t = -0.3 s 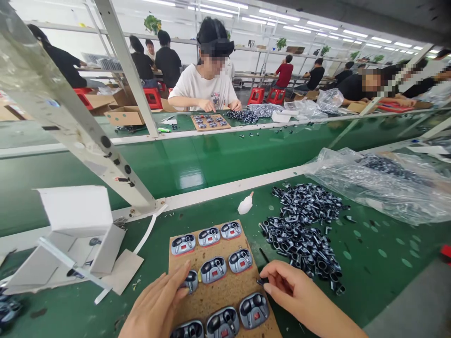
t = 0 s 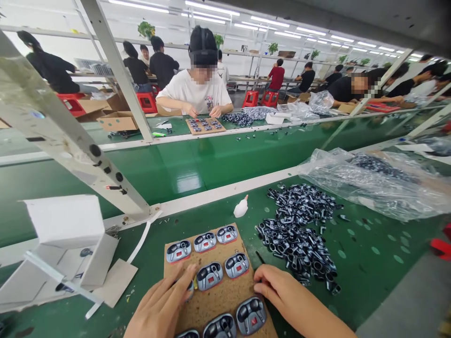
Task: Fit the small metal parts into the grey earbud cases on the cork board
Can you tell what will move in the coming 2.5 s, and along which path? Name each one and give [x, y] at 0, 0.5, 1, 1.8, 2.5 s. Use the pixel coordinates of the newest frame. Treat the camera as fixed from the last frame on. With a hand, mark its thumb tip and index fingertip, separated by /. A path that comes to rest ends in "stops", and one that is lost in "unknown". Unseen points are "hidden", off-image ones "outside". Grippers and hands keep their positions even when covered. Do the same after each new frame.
small dark metal part: [260, 286] [261, 287] [263, 288] [271, 294] [273, 293]
left hand: [187, 299]/[198, 267] [182, 293]/[185, 260] [188, 306]/[193, 268] [195, 302]/[187, 274] [183, 300]/[185, 283]
right hand: [258, 286]/[258, 292] [260, 289]/[258, 288] [264, 275]/[261, 286] [267, 292]/[268, 293] [269, 288]/[273, 297]

